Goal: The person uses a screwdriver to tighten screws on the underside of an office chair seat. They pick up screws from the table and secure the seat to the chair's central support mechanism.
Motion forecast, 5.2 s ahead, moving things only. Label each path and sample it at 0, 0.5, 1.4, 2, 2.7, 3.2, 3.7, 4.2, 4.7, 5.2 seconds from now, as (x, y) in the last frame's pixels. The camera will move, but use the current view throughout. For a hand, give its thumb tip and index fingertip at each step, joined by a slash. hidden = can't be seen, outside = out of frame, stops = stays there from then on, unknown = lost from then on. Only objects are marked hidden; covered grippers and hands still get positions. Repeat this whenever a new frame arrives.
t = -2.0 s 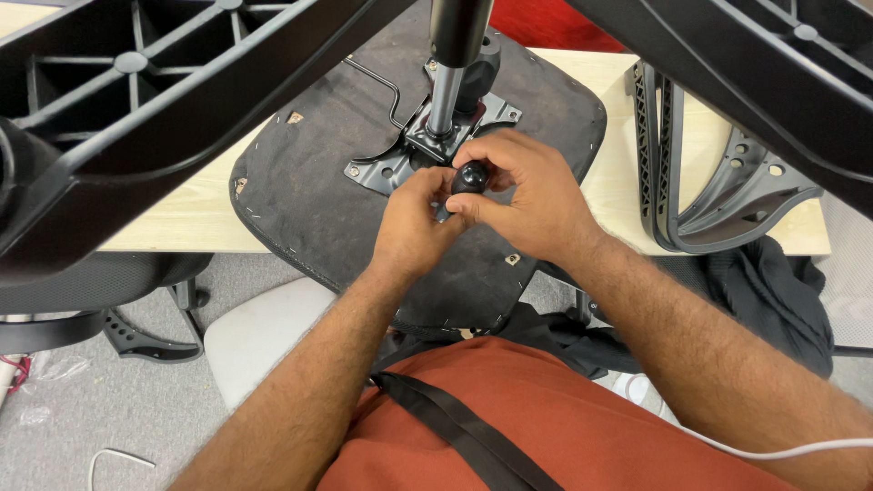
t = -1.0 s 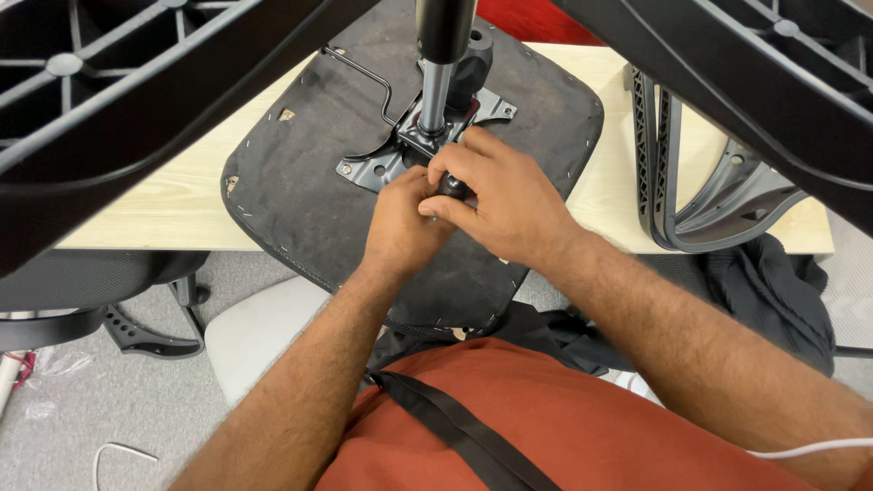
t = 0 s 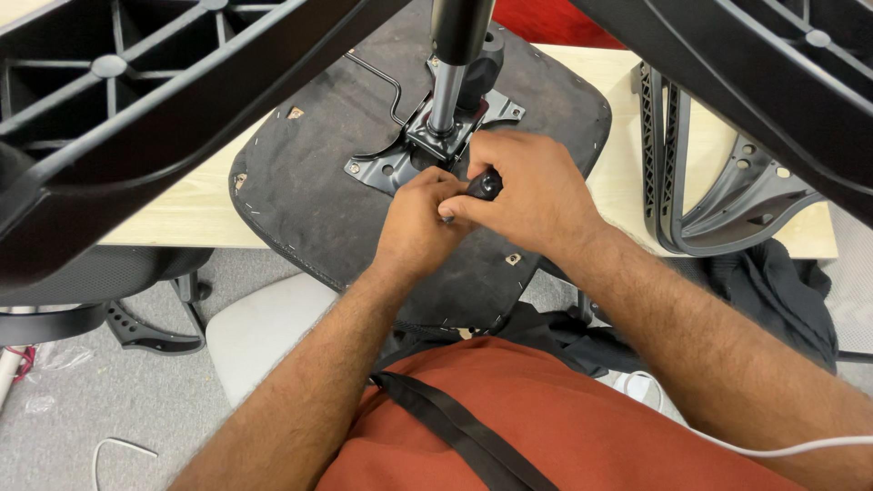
black-handled screwdriver: (480, 188) (476, 185) (477, 201) (462, 206) (474, 196) (467, 188) (468, 185) (572, 175) (584, 250) (562, 237)
left hand: (476, 218)/(471, 194) (465, 214)/(460, 202) (487, 224)/(463, 205) (478, 223)/(466, 198) (463, 225)/(458, 214) (467, 217)/(465, 203) (463, 219)/(465, 203) (424, 275)/(394, 225) (402, 297)/(315, 242) (421, 300)/(341, 303)
right hand: (447, 209)/(490, 185) (458, 209)/(431, 160) (478, 229)/(470, 217) (472, 227)/(471, 190) (454, 227)/(467, 189) (462, 207)/(438, 178) (449, 205)/(460, 172) (577, 127)/(611, 86) (566, 249)/(560, 203) (556, 260)/(548, 191)

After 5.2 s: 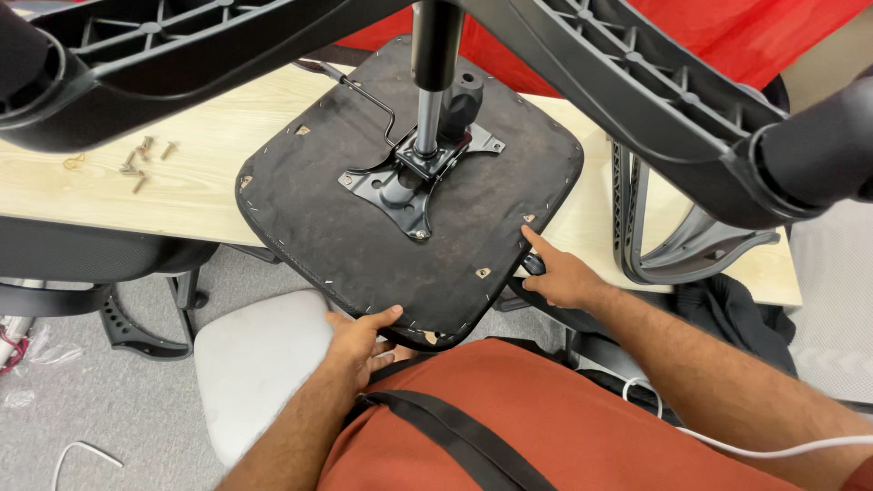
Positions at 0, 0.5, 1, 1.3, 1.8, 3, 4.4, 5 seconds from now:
black-handled screwdriver: (536, 267) (557, 257) (579, 242) (610, 249) (595, 252) (541, 299) (448, 260) (399, 265)
office chair seat with wheeled base: (412, 175) (400, 186) (397, 218) (407, 226) (415, 231) (374, 160) (351, 168) (344, 161)
left hand: (398, 310)/(329, 311) (388, 326)/(323, 300) (328, 340)/(280, 303) (365, 353)/(286, 343) (383, 371)/(291, 355) (256, 273)/(223, 218) (321, 269)/(308, 209) (327, 278)/(305, 199)
right hand: (529, 287)/(526, 225) (547, 276)/(559, 222) (563, 263)/(571, 218) (569, 232)/(577, 211) (560, 219)/(567, 217) (505, 251)/(517, 272) (422, 279)/(454, 235) (366, 276)/(388, 261)

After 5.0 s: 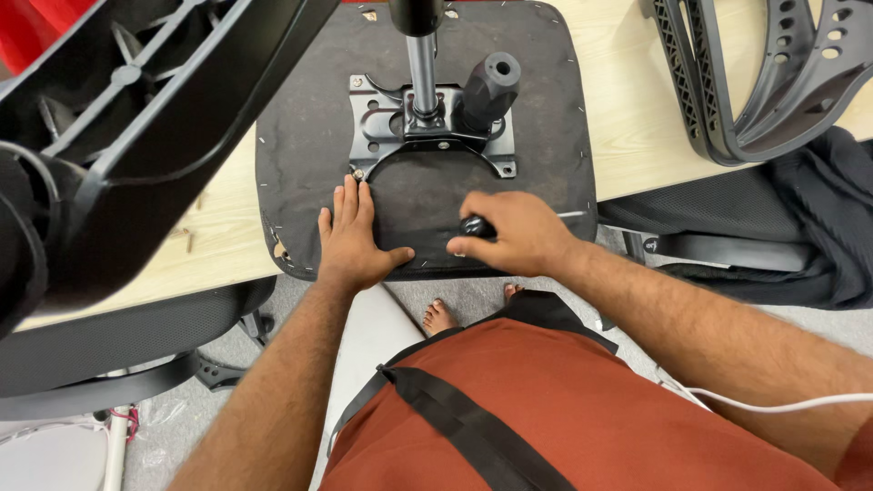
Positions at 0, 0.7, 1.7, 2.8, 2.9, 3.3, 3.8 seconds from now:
black-handled screwdriver: (491, 225) (460, 223) (439, 276) (615, 217) (614, 220) (605, 196) (609, 193)
left hand: (409, 258)/(360, 182) (419, 259)/(366, 195) (401, 257)/(353, 197) (387, 251)/(301, 200) (385, 252)/(297, 199) (301, 226)/(282, 209) (212, 243)/(193, 238)
right hand: (461, 248)/(476, 224) (442, 244)/(453, 236) (438, 299)/(450, 279) (563, 205)/(590, 200) (560, 212)/(590, 206) (565, 218)/(609, 183) (579, 216)/(619, 169)

